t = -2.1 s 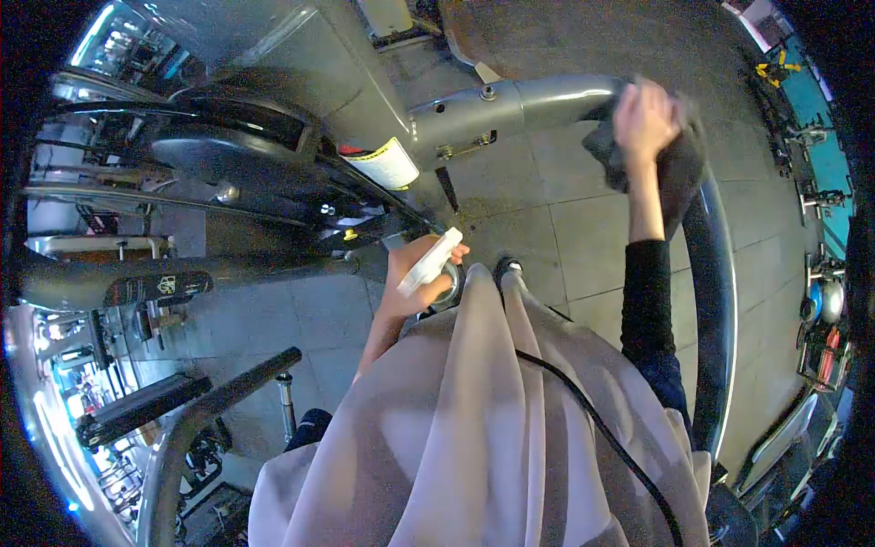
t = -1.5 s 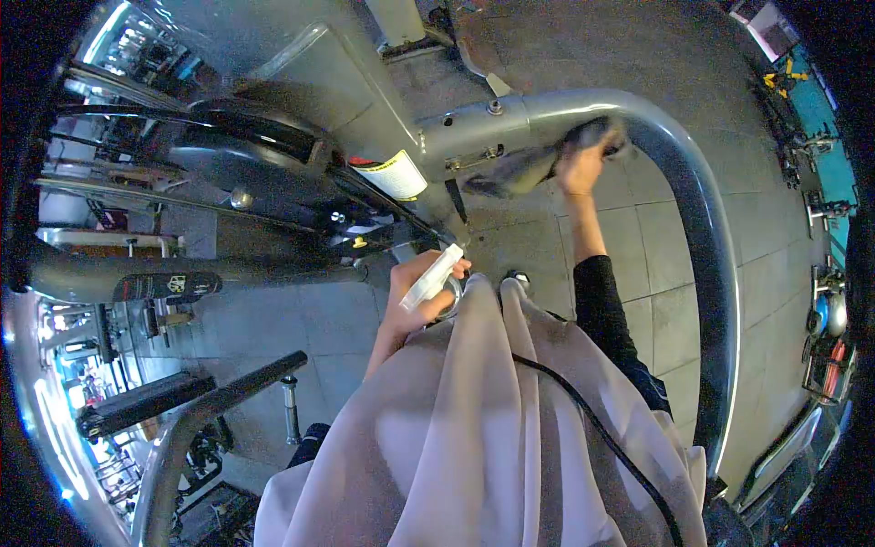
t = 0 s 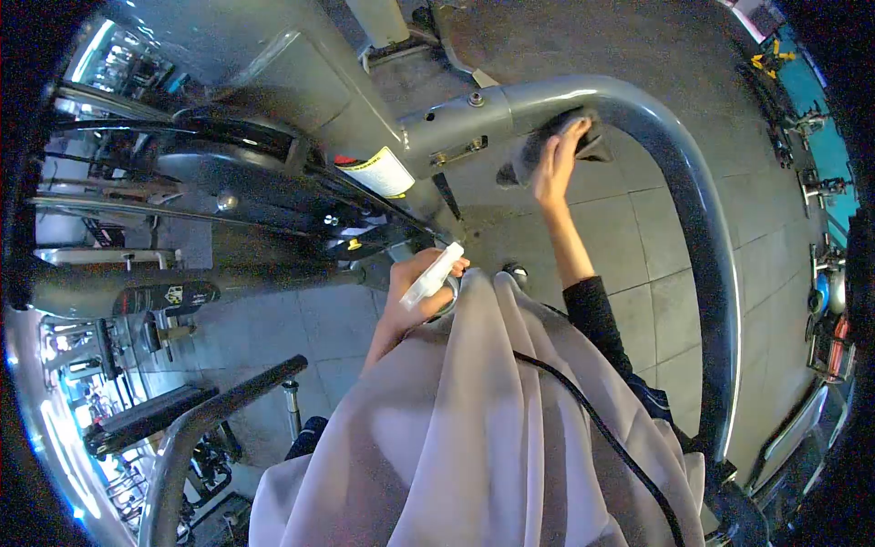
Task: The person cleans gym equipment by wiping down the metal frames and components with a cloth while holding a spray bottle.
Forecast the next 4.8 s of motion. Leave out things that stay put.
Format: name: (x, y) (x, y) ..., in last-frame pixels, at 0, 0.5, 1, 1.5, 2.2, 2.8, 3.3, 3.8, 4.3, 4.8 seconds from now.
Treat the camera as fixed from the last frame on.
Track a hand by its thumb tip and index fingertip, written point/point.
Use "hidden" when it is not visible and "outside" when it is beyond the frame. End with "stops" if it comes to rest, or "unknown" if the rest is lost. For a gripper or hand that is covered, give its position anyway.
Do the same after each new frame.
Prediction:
spray bottle with white nozzle: (435, 279) (435, 279) (446, 281) (445, 282) (444, 284) (440, 280) (430, 221) (430, 237) (426, 274) (426, 277)
dark gray cleaning cloth: (550, 146) (571, 143) (566, 151) (573, 166) (577, 142) (564, 152) (504, 161) (510, 180) (472, 153) (488, 143)
right hand: (551, 137)/(578, 116) (538, 141)/(568, 129) (526, 133)/(566, 127) (533, 140)/(567, 128) (580, 104)/(611, 91) (555, 124)/(589, 106) (489, 171)/(516, 135) (561, 145)/(547, 126) (486, 124)/(485, 86) (456, 173)/(429, 149)

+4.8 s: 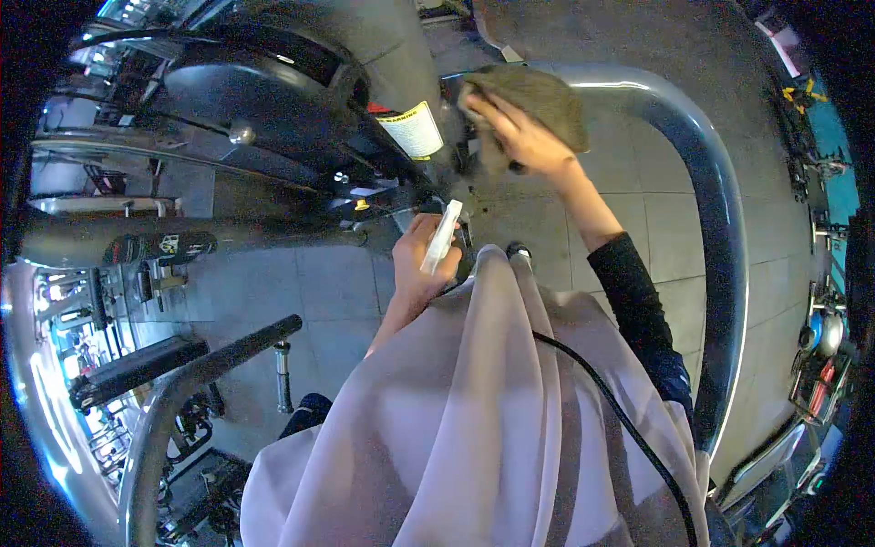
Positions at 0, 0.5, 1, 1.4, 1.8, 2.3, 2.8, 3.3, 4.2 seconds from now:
dark gray cleaning cloth: (526, 112) (604, 130) (506, 138) (486, 168) (585, 135) (565, 130) (576, 119) (542, 113) (523, 127)
right hand: (488, 138)/(464, 109) (613, 108)/(623, 76) (454, 146)/(431, 124) (475, 170)/(462, 154) (559, 114)/(565, 94) (541, 134)/(536, 99) (533, 83)/(513, 62) (526, 74)/(531, 64) (510, 54)/(527, 40)

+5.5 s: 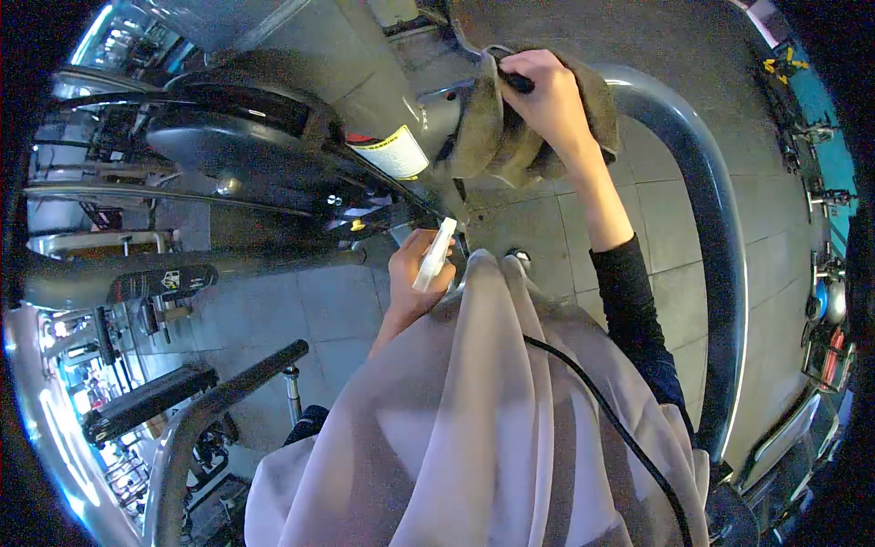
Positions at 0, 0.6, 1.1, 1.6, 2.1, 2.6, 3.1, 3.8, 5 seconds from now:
spray bottle with white nozzle: (436, 258) (434, 267) (447, 265) (430, 263) (425, 265) (426, 269) (432, 260) (453, 249) (510, 243)
dark gray cleaning cloth: (526, 120) (499, 132) (482, 141) (496, 146) (569, 133) (569, 135) (624, 133) (645, 142) (694, 250)
left hand: (446, 264)/(446, 240) (444, 272)/(445, 250) (456, 270)/(457, 247) (439, 268)/(439, 243) (435, 273)/(434, 245) (437, 273)/(436, 251) (441, 266)/(444, 244) (461, 258)/(472, 234) (514, 255)/(532, 238)
right hand: (501, 83)/(504, 65) (485, 144)/(485, 118) (437, 132)/(431, 93) (493, 144)/(500, 127) (554, 100)/(583, 97) (589, 108)/(608, 96) (607, 108)/(628, 100) (627, 134)/(643, 116) (674, 222)/(697, 216)

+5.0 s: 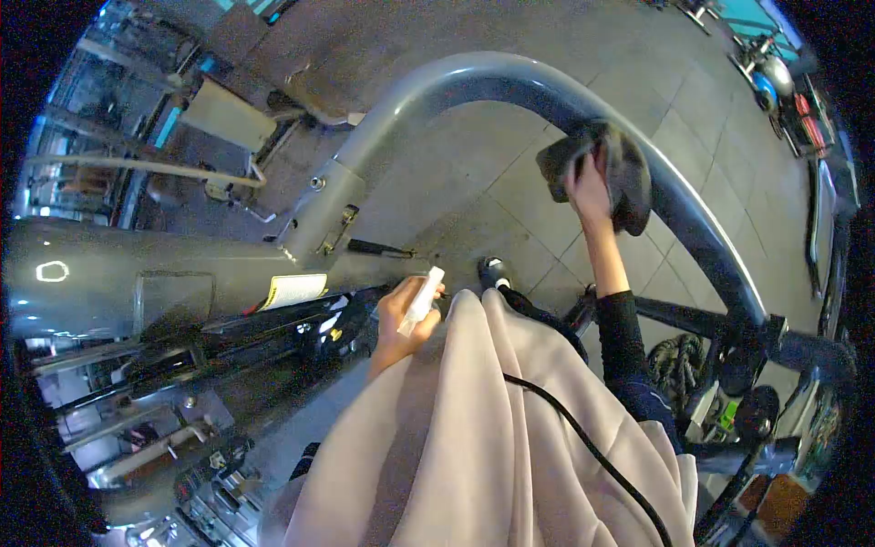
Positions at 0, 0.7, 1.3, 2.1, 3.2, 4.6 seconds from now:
spray bottle with white nozzle: (421, 304) (504, 281) (508, 267) (436, 152) (521, 158) (682, 291)
dark gray cleaning cloth: (602, 171) (495, 107) (480, 114) (589, 187) (649, 254) (651, 358)
left hand: (431, 311)/(437, 286) (507, 290)/(503, 267) (513, 277)/(506, 251) (450, 158)/(447, 136) (521, 163)/(521, 154) (677, 298)/(684, 286)
right hand: (565, 163)/(583, 139) (463, 132)/(465, 93) (470, 124)/(461, 93) (570, 198)/(591, 179) (633, 261)/(645, 248) (657, 363)/(668, 364)

